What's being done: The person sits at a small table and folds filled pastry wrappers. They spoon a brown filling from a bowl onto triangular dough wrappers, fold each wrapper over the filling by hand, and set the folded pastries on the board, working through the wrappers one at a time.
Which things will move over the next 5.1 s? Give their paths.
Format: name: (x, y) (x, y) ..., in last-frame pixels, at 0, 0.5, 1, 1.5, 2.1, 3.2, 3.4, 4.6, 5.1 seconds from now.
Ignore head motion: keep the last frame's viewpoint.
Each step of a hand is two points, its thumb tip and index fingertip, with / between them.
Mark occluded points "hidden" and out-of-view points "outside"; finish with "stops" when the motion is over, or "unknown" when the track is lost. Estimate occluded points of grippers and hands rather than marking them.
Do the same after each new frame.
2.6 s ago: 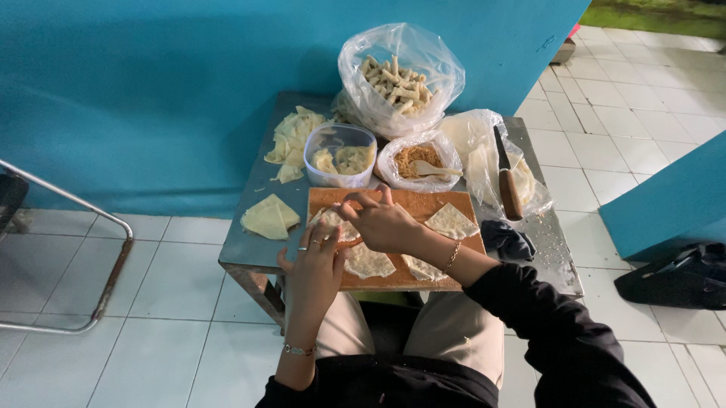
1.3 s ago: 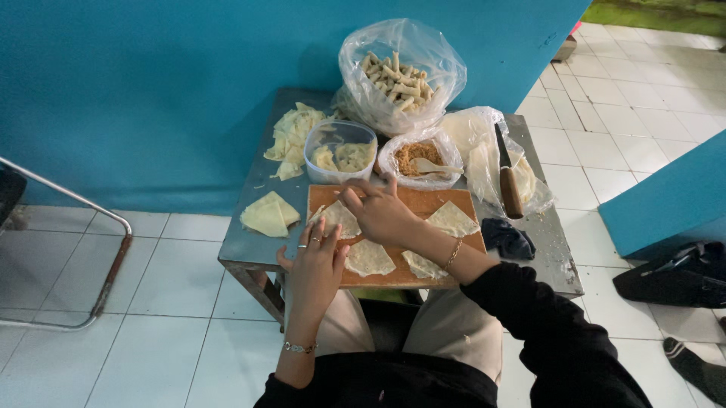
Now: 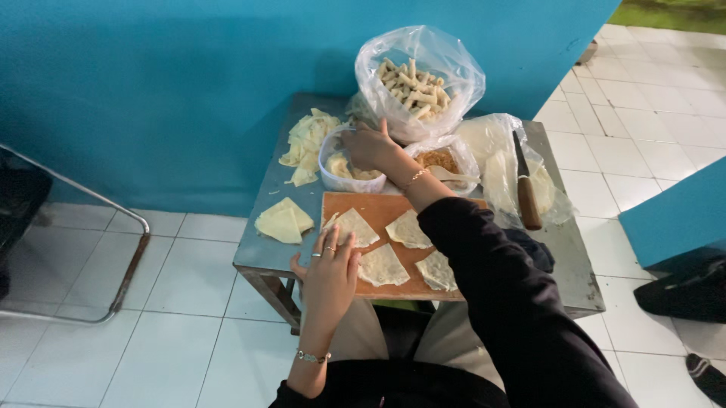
left hand: (356, 255)/(351, 234) (357, 257)/(353, 236) (370, 274)/(370, 265) (371, 279)/(372, 274) (373, 279)/(374, 272) (373, 277)/(374, 272) (373, 277)/(374, 270) (376, 276)/(376, 271) (380, 278)/(376, 278)
right hand: (359, 156)/(346, 136) (358, 158)/(347, 131) (402, 216)/(396, 202) (408, 267)/(390, 246) (404, 271)/(386, 253) (405, 271)/(382, 246) (416, 266)/(398, 252) (368, 153)/(356, 133) (363, 163)/(351, 142)

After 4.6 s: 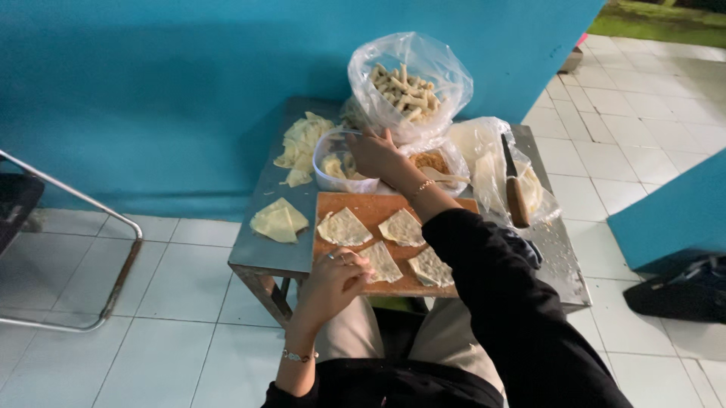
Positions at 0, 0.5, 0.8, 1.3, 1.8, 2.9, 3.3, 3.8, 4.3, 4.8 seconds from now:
left hand: (369, 275)/(370, 271) (373, 277)/(370, 278) (371, 276)/(368, 275) (410, 291)/(413, 273) (422, 299)/(423, 272) (422, 299)/(423, 272) (421, 299)/(424, 270) (422, 300)/(424, 271) (424, 299)/(427, 272) (428, 303)/(430, 270)
right hand: (361, 156)/(350, 137) (357, 166)/(345, 146) (356, 149)/(351, 135) (452, 210)/(429, 232) (465, 272)/(462, 239) (454, 261)/(435, 238) (470, 269)/(448, 239) (469, 272)/(451, 254) (460, 278)/(448, 265) (378, 171)/(363, 155)

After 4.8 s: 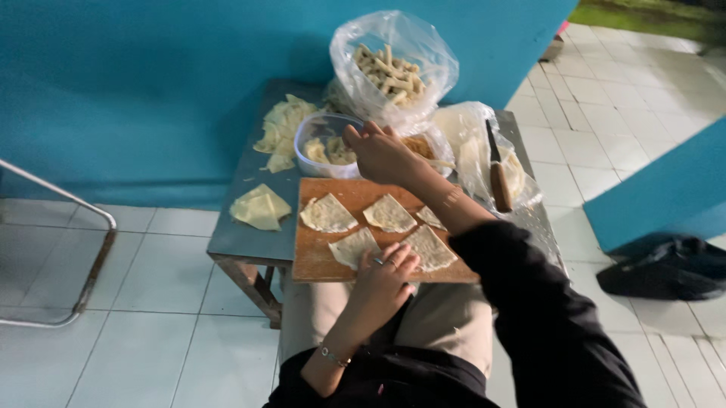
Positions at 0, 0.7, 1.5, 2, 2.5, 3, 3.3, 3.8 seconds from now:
left hand: (413, 288)/(415, 256) (422, 298)/(422, 265) (416, 280)/(417, 252) (426, 242)/(420, 224) (425, 241)/(419, 232) (423, 240)/(423, 224) stops
right hand: (362, 157)/(347, 140) (341, 152)/(330, 135) (446, 188)/(444, 168) (455, 222)/(445, 200) (449, 221)/(433, 198) (457, 213)/(442, 196) (458, 217)/(438, 198) (461, 217)/(445, 199)

